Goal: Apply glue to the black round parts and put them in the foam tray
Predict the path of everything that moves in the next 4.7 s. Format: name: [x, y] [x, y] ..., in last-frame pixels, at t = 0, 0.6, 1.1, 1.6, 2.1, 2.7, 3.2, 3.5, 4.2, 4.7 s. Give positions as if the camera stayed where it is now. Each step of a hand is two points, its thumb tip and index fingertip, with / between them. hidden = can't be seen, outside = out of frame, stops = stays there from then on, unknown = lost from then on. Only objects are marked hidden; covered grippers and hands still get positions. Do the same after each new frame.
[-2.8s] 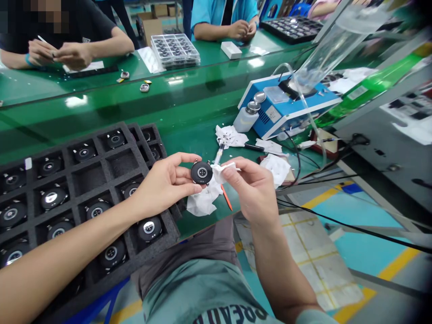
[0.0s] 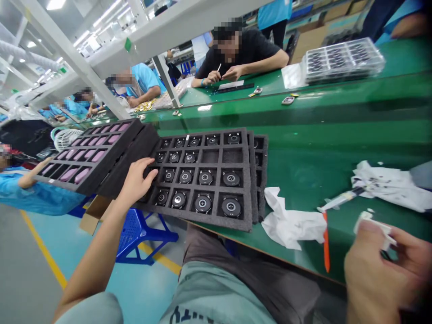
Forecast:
black round watch part: [234, 139] [234, 139] [234, 139] [234, 139] [234, 139] [234, 139] [240, 132] [236, 116] [253, 148] [269, 178]
black round watch part: [190, 157] [190, 157] [190, 157] [190, 157] [190, 157] [190, 157] [190, 157] [190, 157] [189, 157] [203, 139]
small folded white wipe: hidden hidden [365, 225] [361, 223] [366, 224] [367, 219] [358, 213] [323, 171] hidden hidden
left hand: [157, 170]/[156, 161] [161, 135]/[164, 130] [176, 142]/[175, 137] [177, 136]/[176, 131] [197, 145]/[195, 147] [230, 131]/[224, 131] [238, 136]/[234, 129] [240, 125]/[241, 120] unknown

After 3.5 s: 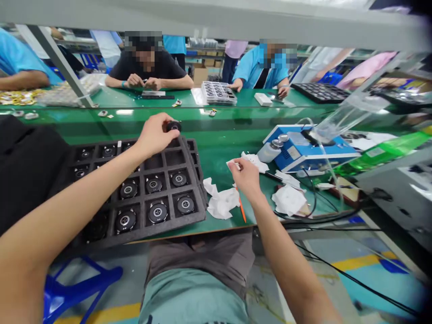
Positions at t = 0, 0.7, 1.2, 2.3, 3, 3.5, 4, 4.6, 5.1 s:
black round watch part: [173, 127] [192, 155] [207, 177] [219, 161] [217, 163] [218, 170] stops
black round watch part: [129, 173] [127, 172] [143, 150] [175, 140] stops
small folded white wipe: [233, 165] hidden hidden [224, 170] stops
glue syringe: [240, 179] [240, 179] [240, 179] [240, 179] [267, 154] [274, 166] [267, 170] stops
right hand: [231, 163]/[231, 165] [127, 174]/[135, 170] [141, 151]/[142, 142] [265, 180]/[255, 174] [278, 148]/[275, 147] [332, 127]/[286, 159] [290, 138]/[276, 170] [305, 144]/[274, 172] [300, 147]/[274, 173]

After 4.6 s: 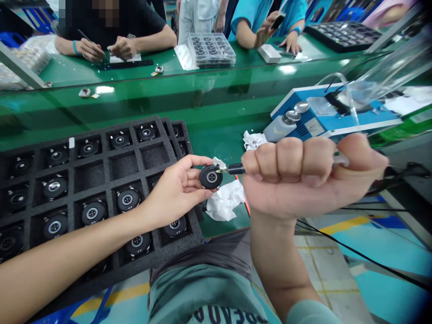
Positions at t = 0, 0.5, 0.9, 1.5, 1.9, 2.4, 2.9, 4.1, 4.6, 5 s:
right hand: [413, 139]/[308, 185] [385, 144]/[307, 187] [396, 147]/[303, 186] [379, 140]/[306, 190] [358, 138]/[306, 189] [352, 135]/[315, 194] [354, 140]/[313, 188] [363, 139]/[313, 178] [404, 131]/[310, 179] [378, 131]/[311, 176]

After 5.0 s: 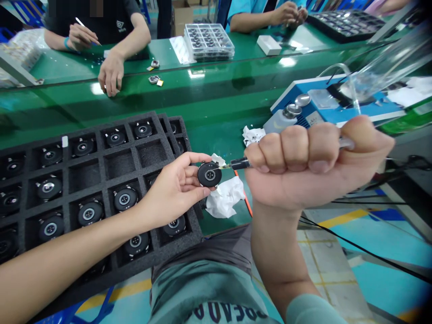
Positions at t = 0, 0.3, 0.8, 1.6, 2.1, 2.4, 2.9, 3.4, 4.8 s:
glue syringe: [283, 156] [282, 155] [277, 156] [280, 155] [283, 158] [284, 161] [280, 163] [279, 162] [278, 121]
left hand: [216, 194]/[213, 163] [216, 194]/[213, 163] [218, 195]/[215, 164] [218, 196]/[214, 164] [216, 193]/[211, 163] [214, 192]/[210, 162] [215, 191]/[210, 161] [218, 191]/[211, 162] [224, 185]/[208, 154]
right hand: [393, 117]/[316, 170] [419, 107]/[312, 172] [410, 114]/[307, 174] [394, 119]/[306, 173] [363, 121]/[317, 170] [347, 120]/[320, 170] [382, 121]/[314, 178] outside/[312, 177] [281, 111]/[267, 119]

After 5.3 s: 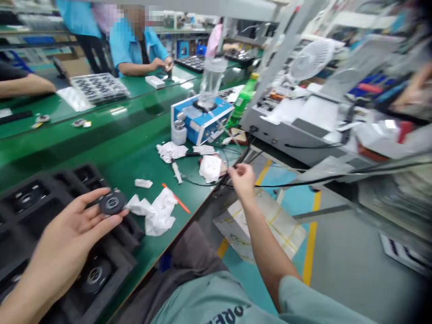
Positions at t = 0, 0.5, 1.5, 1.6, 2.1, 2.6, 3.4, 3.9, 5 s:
black round watch part: [112, 202] [134, 171] [148, 183] [149, 183] [150, 183] [146, 181] [149, 178] [158, 184] [145, 178]
thin black cable with metal tip: [226, 177] [226, 178] [161, 164] [161, 165] [162, 163] [165, 175] [172, 176] [185, 172] [210, 181]
left hand: [119, 220]/[108, 197] [145, 183]/[133, 164] [156, 191]/[149, 174] [156, 191]/[150, 175] [158, 191]/[151, 175] [157, 193]/[145, 171] [159, 193]/[151, 170] [156, 184]/[162, 179] [156, 188]/[151, 168]
right hand: [224, 166]/[229, 162] [227, 162]/[220, 165] [173, 170]/[171, 169] [173, 170]/[171, 170] [175, 168]/[171, 169] [173, 180]/[173, 178] [160, 180]/[159, 178] [166, 176]/[163, 178] [220, 168]/[224, 173]

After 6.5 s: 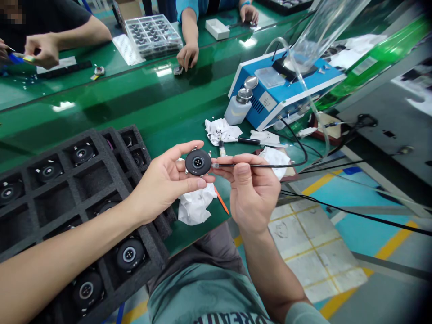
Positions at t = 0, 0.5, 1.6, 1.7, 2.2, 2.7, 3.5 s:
right hand: [240, 163]/[234, 160] [240, 162]/[235, 161] [239, 161]/[232, 161] [239, 161]/[231, 161] [236, 165]/[228, 164] [233, 168]/[226, 167] [232, 170]/[226, 168]

